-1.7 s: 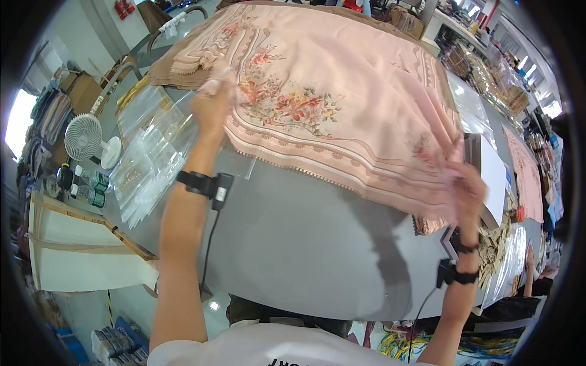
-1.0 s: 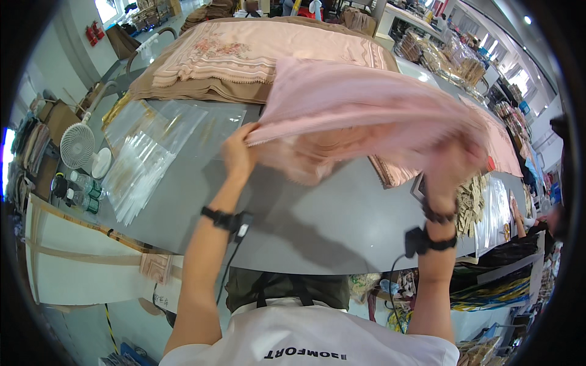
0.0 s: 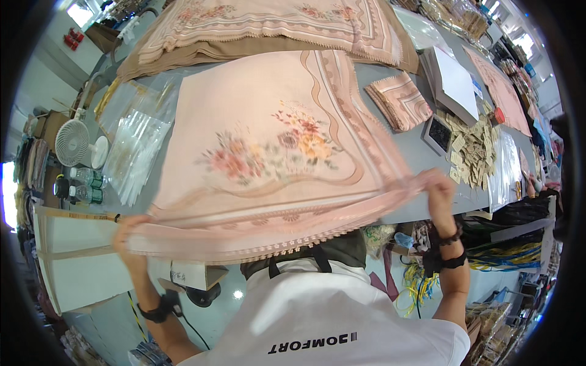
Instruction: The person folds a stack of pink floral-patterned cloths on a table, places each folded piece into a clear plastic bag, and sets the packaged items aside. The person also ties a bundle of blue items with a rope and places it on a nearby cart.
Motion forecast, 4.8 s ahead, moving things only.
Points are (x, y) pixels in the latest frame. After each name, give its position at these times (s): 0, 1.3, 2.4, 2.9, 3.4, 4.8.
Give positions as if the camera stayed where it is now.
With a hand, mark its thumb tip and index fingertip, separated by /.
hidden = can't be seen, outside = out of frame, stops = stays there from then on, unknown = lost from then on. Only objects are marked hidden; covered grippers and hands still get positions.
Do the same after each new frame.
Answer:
pink floral cloth: (270, 156) (280, 173) (313, 165) (283, 170) (290, 167) (401, 97)
pink floral cloth: (270, 16) hidden hidden hidden hidden (311, 16)
left hand: (142, 230)/(143, 217) (186, 140)/(179, 136) (304, 176)/(298, 167) (249, 170)/(247, 164) (272, 175)/(259, 171) (338, 42)/(331, 38)
right hand: (424, 180)/(418, 183) (353, 105)/(359, 95) (371, 160)/(387, 151) (296, 180)/(291, 164) (315, 159)/(321, 156) (386, 52)/(389, 50)

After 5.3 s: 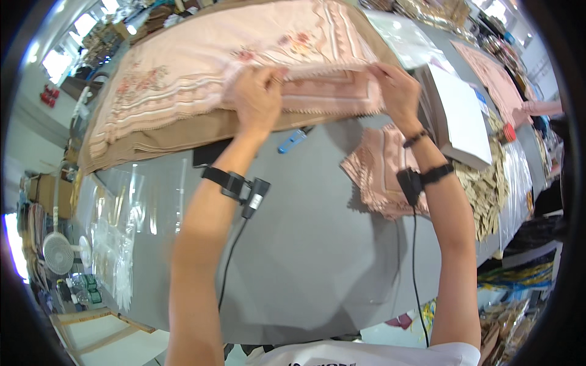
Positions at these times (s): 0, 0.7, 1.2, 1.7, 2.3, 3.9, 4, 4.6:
pink floral cloth: (233, 57) (240, 53) (228, 51) (195, 70) (185, 121) (240, 330) (234, 352) hidden
left hand: (288, 69)/(278, 69) (284, 89)/(276, 87) (264, 78)/(267, 79) (146, 98)/(144, 99) (106, 161)/(102, 160) (101, 259)/(99, 250) (92, 263)/(87, 253) unknown
right hand: (373, 69)/(376, 65) (342, 99)/(351, 86) (380, 84)/(375, 69) (465, 109)/(463, 102) (494, 120)/(491, 106) (544, 271)/(548, 266) unknown

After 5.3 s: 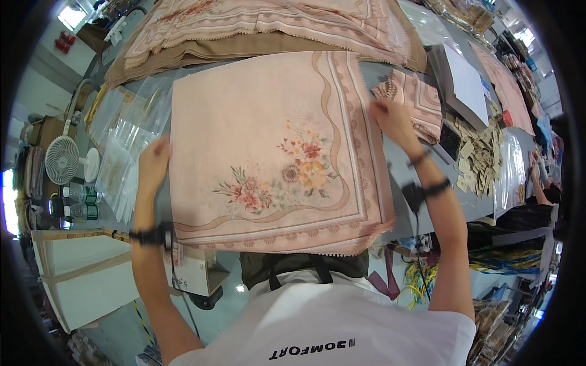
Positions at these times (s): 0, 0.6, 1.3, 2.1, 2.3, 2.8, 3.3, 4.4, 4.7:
pink floral cloth: (275, 154) (275, 179) (279, 183) (280, 179) (298, 175) (314, 174) (273, 179) (418, 102) (418, 102)
pink floral cloth: (270, 16) (270, 16) hidden hidden hidden hidden hidden (304, 8) (302, 10)
left hand: (170, 147)/(166, 141) (160, 170)/(157, 160) (178, 136)/(168, 129) (186, 182)/(180, 180) (265, 177)/(259, 167) (312, 181)/(306, 155) (249, 180)/(233, 176) (377, 90)/(375, 84) (371, 62)/(372, 56)
right hand: (372, 107)/(375, 108) (383, 136)/(381, 127) (356, 105)/(363, 94) (380, 174)/(391, 165) (373, 176)/(390, 169) (371, 161)/(371, 151) (294, 170)/(302, 160) (398, 61)/(405, 66) (401, 19)/(399, 22)

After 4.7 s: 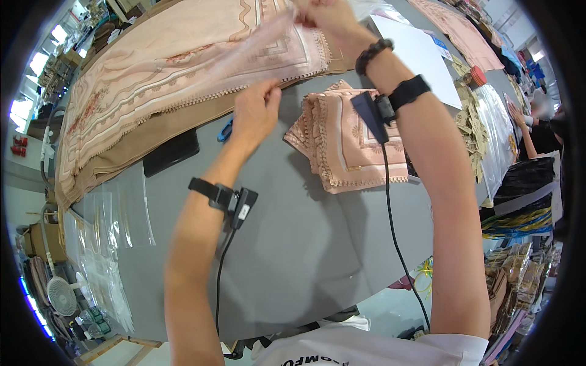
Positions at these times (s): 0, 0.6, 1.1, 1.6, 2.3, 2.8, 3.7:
pink floral cloth: (183, 57) (187, 56) (171, 55) (141, 73) (163, 57) (136, 88) (111, 174)
left hand: (276, 92)/(276, 83) (260, 57)/(253, 64) (252, 30)/(245, 46) (230, 64)/(233, 73) (66, 125)/(67, 122) (88, 155)/(91, 155) (117, 206)/(108, 197)
right hand: (297, 10)/(298, 16) (289, 67)/(292, 42) (265, 71)/(282, 41) (330, 36)/(313, 18) outside (475, 69)/(466, 60) (127, 229)/(83, 216)

